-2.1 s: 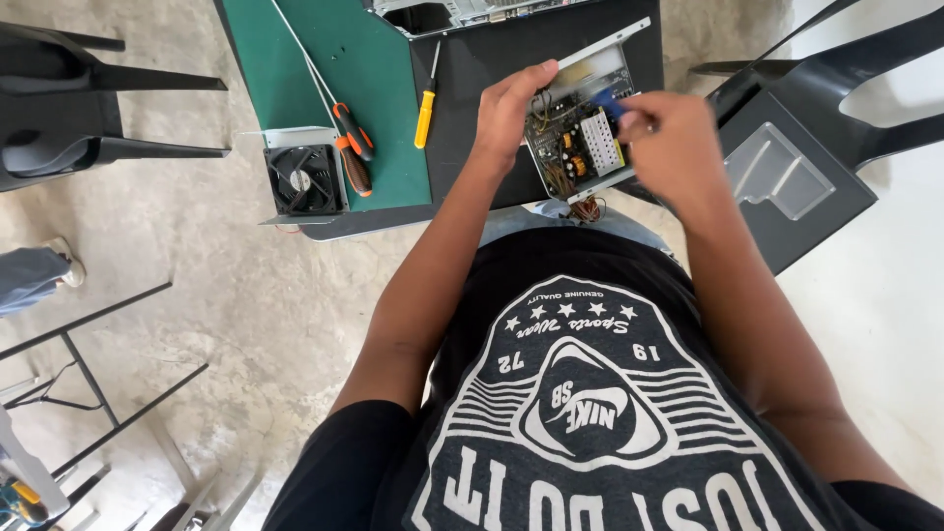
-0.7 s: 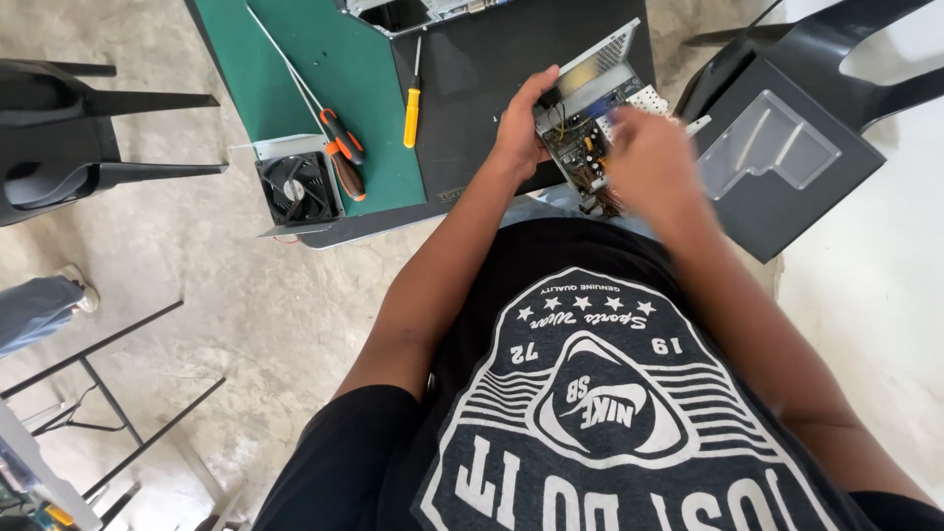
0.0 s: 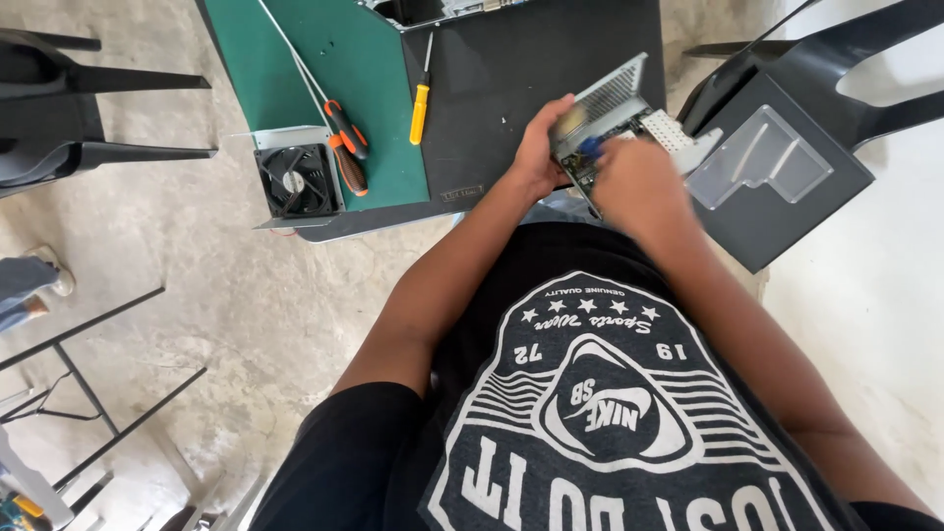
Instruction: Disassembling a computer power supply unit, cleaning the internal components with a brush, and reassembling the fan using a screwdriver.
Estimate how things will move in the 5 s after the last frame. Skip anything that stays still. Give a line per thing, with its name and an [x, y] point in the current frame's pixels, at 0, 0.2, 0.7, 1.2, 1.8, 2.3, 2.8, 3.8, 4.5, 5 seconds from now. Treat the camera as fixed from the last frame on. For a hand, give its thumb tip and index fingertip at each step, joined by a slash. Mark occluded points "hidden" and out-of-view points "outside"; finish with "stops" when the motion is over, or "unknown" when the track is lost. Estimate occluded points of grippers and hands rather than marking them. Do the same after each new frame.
open grey power supply unit: [627, 125] [608, 139] [638, 113] [645, 104] [644, 84] [638, 78] [635, 77] [610, 73] [543, 76] [523, 115]
blue-handled paintbrush: [590, 145] [637, 115] [582, 148] [587, 154] [583, 139] [589, 149] [581, 141] [638, 168] [701, 246] [672, 210]
left hand: [572, 97]/[584, 116] [579, 99]/[583, 112] [575, 89]/[580, 101] [580, 94]/[583, 92] [563, 91]/[566, 72] [563, 90]/[563, 64] [563, 89]/[562, 55] [562, 132]/[548, 105] [464, 159]/[477, 82] [388, 131]/[488, 79]
right hand: [613, 163]/[606, 160] [651, 142]/[641, 137] [612, 171]/[600, 164] [610, 183]/[606, 178] [601, 181]/[595, 159] [608, 171]/[600, 149] [601, 163]/[591, 143] [659, 193]/[649, 172] [744, 271]/[723, 239] [712, 253]/[687, 218]

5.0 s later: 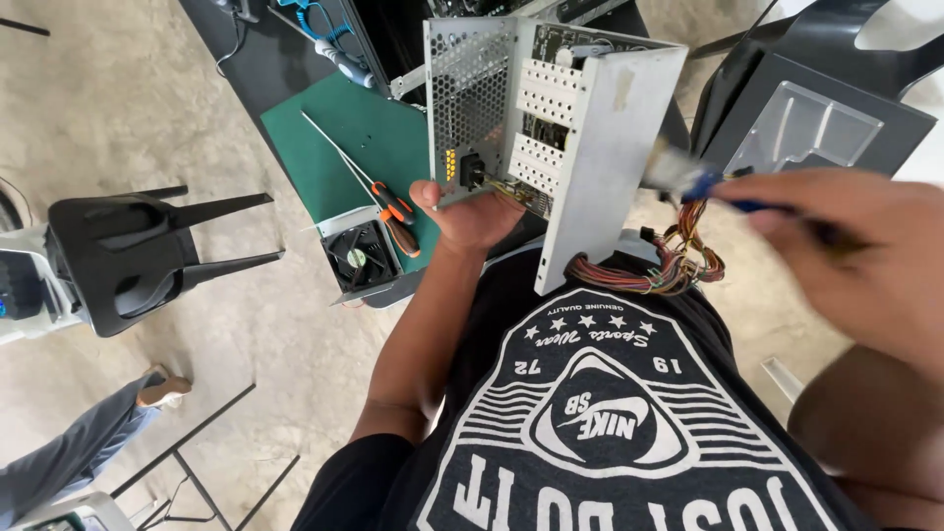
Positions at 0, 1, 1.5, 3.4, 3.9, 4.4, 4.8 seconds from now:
open grey power supply unit: [549, 145] [621, 96] [609, 90] [667, 144] [666, 161] [679, 182] [645, 120]
blue-handled paintbrush: [708, 186] [876, 143] [749, 133] hidden [828, 99] [767, 148] [788, 105]
left hand: [438, 186]/[512, 123] [544, 215]/[517, 92] [592, 229]/[518, 109] [616, 242]/[573, 141] [620, 251]/[592, 157] [630, 255]/[610, 169] [569, 210]/[544, 89]
right hand: [759, 215]/[724, 190] [895, 214]/[893, 149] [764, 200]/[759, 149] unknown

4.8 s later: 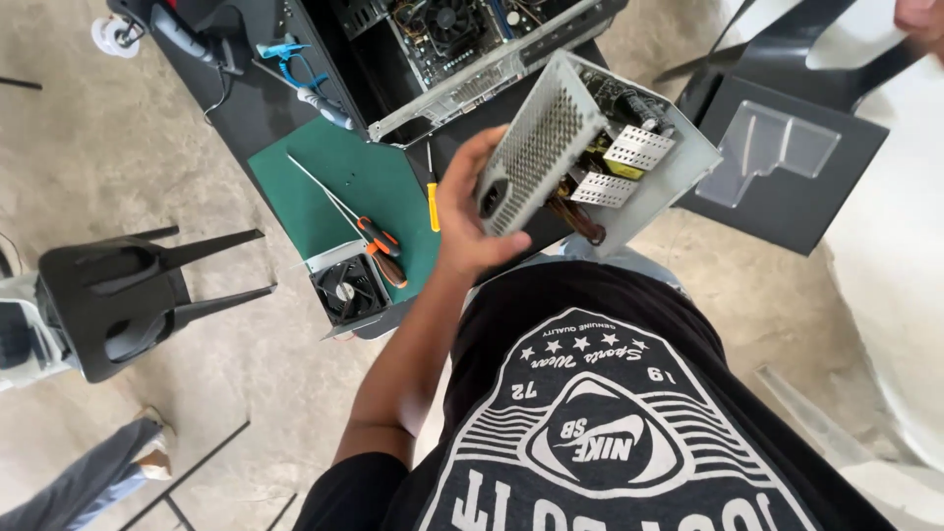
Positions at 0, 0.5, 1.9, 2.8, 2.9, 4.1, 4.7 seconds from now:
open grey power supply unit: [593, 155] [630, 151] [610, 185] [611, 215] [604, 197] [552, 192] [546, 203]
blue-handled paintbrush: [724, 133] [739, 45] [814, 123] [751, 221] [737, 207] [656, 177] [642, 200]
left hand: [531, 240]/[500, 131] [503, 126]/[556, 76] [506, 140]/[554, 140] [542, 146]/[573, 156] [542, 149]/[565, 148] [440, 207]/[462, 241] [428, 204]/[450, 239]
right hand: [853, 75]/[861, 92] [734, 129]/[647, 111] [923, 140]/[821, 91] [832, 195]/[747, 190] [816, 188]/[738, 181] [729, 162]/[673, 148] [728, 169]/[665, 182]

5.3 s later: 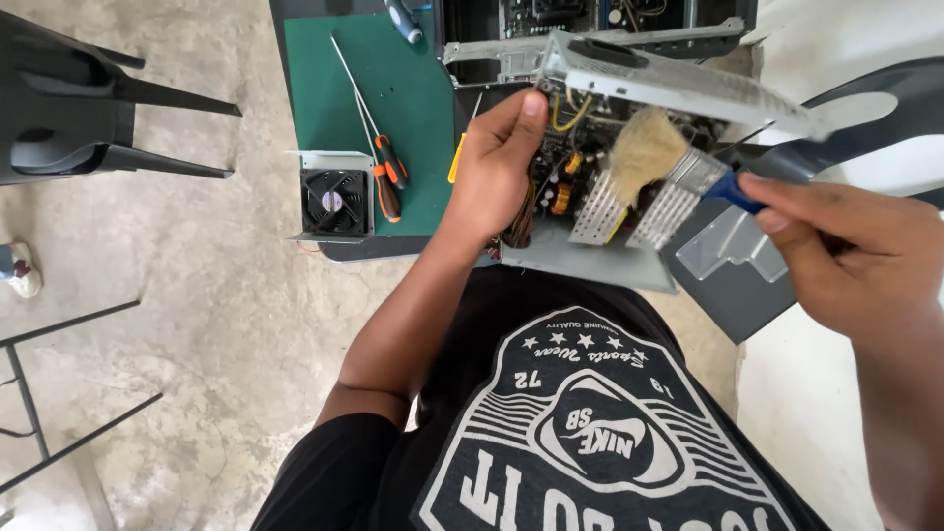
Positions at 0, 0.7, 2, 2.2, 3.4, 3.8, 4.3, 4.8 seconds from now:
open grey power supply unit: [634, 162] [650, 172] [712, 171] [726, 175] [716, 194] [727, 210] [706, 209] [660, 172]
blue-handled paintbrush: [720, 183] [673, 263] [802, 268] [783, 253] [841, 292] [782, 270] [791, 248] [878, 202]
left hand: [536, 96]/[517, 147] [558, 103]/[533, 151] [685, 129]/[648, 156] [701, 135]/[665, 153] [631, 141]/[664, 125] [632, 160]/[670, 156] [617, 160]/[623, 187] [559, 143]/[542, 189]
right hand: [767, 206]/[755, 178] [746, 280]/[698, 251] [866, 327]/[861, 273] [857, 303]/[860, 280] [928, 352]/[921, 310] [858, 320]/[848, 282] [827, 245]/[815, 237] [908, 293]/[917, 246]

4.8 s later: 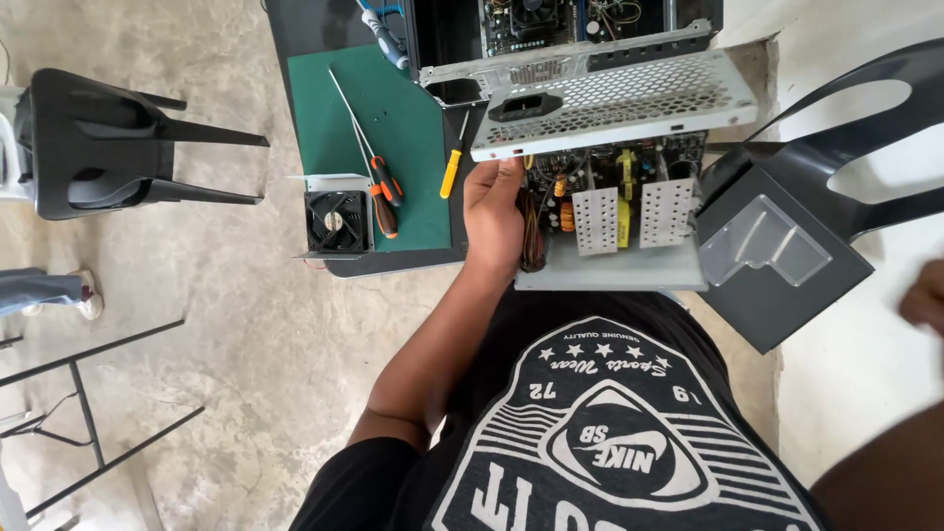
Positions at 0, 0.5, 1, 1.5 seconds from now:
open grey power supply unit: [612, 177] [672, 210] [692, 201] [711, 204]
blue-handled paintbrush: [815, 194] [924, 113] [893, 101] [916, 104]
left hand: [512, 155]/[500, 200] [567, 165]/[593, 148] [668, 254]/[591, 132] [656, 256]/[614, 149]
right hand: [903, 289]/[909, 239] [680, 259]/[788, 161] [678, 258]/[727, 183] [736, 270]/[809, 213]

